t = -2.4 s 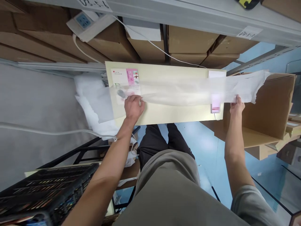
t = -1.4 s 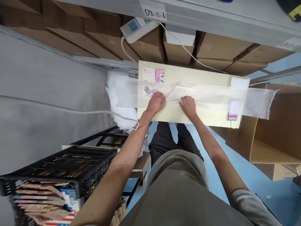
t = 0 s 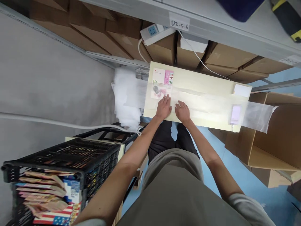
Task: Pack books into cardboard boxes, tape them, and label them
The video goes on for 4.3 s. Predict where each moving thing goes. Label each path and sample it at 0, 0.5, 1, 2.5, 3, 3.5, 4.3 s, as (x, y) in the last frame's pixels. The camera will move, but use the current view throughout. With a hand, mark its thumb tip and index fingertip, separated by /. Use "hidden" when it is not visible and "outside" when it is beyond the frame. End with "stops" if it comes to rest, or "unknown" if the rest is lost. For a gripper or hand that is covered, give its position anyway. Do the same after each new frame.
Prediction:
white foam wrapping sheet: (200, 105) (197, 105) (197, 105) (196, 105) (189, 103) (199, 104) (206, 107)
small pink and white book: (162, 84) (163, 83) hidden (164, 99) stops
left hand: (170, 107)/(171, 97) (159, 83)/(155, 78) unknown
right hand: (176, 108)/(174, 105) (164, 100)/(163, 98) (166, 99)/(165, 99) (172, 101)/(173, 100) (162, 104)/(164, 103) unknown

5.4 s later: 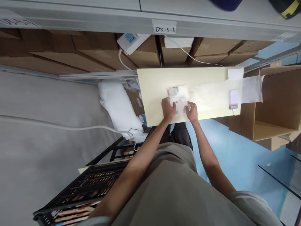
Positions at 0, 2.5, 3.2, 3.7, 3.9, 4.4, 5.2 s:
white foam wrapping sheet: (209, 95) (191, 100) (185, 97) (194, 95) (192, 92) (194, 94) (196, 91)
small pink and white book: (178, 99) (174, 98) (167, 101) (178, 99) (186, 94) (187, 95) (196, 90)
left hand: (175, 103)/(173, 99) (181, 106)/(179, 101) (162, 103)/(159, 104) (180, 103)/(176, 100) (186, 101)/(183, 98) (185, 96)/(181, 97) (192, 95)/(189, 92)

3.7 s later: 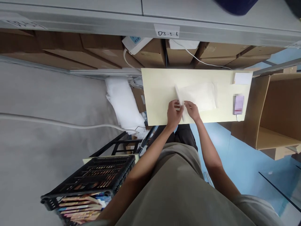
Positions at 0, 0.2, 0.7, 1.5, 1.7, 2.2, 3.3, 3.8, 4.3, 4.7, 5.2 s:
white foam wrapping sheet: (196, 99) (195, 95) (197, 97) (200, 93) (186, 93) (160, 87) (164, 87) stops
small pink and white book: (180, 101) (188, 96) (190, 97) (200, 93) (186, 92) (160, 87) (164, 87) stops
left hand: (182, 105)/(178, 102) (188, 104)/(185, 100) (187, 98)/(183, 99) (195, 97)/(192, 94) (180, 98)/(177, 95) (153, 94)/(152, 92) outside outside outside outside outside
right hand: (184, 102)/(182, 103) (199, 100)/(195, 101) (196, 103)/(195, 101) (210, 100)/(209, 96) (197, 97)/(196, 93) (172, 93)/(173, 91) outside/(126, 222) outside outside outside outside

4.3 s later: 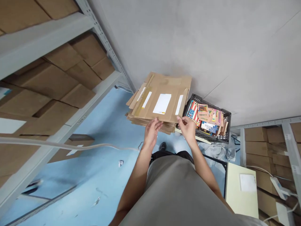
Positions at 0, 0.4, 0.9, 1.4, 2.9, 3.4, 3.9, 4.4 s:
small cardboard box with white labels: (162, 100) (186, 103) (234, 142) (264, 216) outside outside outside outside
left hand: (158, 118)/(157, 121) (174, 119)/(174, 122) (235, 152)/(229, 144) (285, 223)/(274, 208) (276, 216)/(274, 214) (274, 218)/(272, 218) (278, 224)/(272, 220) outside/(272, 220)
right hand: (177, 117)/(180, 124) (200, 136)/(197, 144) (236, 182)/(227, 186) outside outside outside outside outside

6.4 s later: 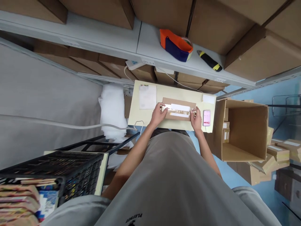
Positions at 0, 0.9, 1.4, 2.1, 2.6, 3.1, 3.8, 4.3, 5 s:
orange and blue tape dispenser: (176, 46) (172, 49) (170, 98) (174, 111) (176, 112) (183, 118) (175, 109) stops
left hand: (166, 108)/(165, 107) (163, 87)/(165, 85) (167, 110)/(167, 108) (163, 108)/(165, 107) (169, 112)/(168, 111) (157, 105)/(158, 109) (158, 105)/(159, 109) (163, 106)/(161, 107) (161, 107)/(161, 106)

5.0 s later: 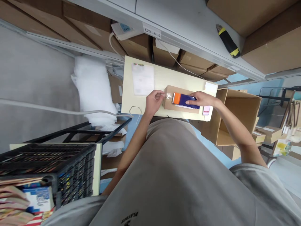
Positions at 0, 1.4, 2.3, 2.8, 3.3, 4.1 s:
orange and blue tape dispenser: (185, 100) (186, 100) (186, 100) (189, 102) (199, 106) (211, 111)

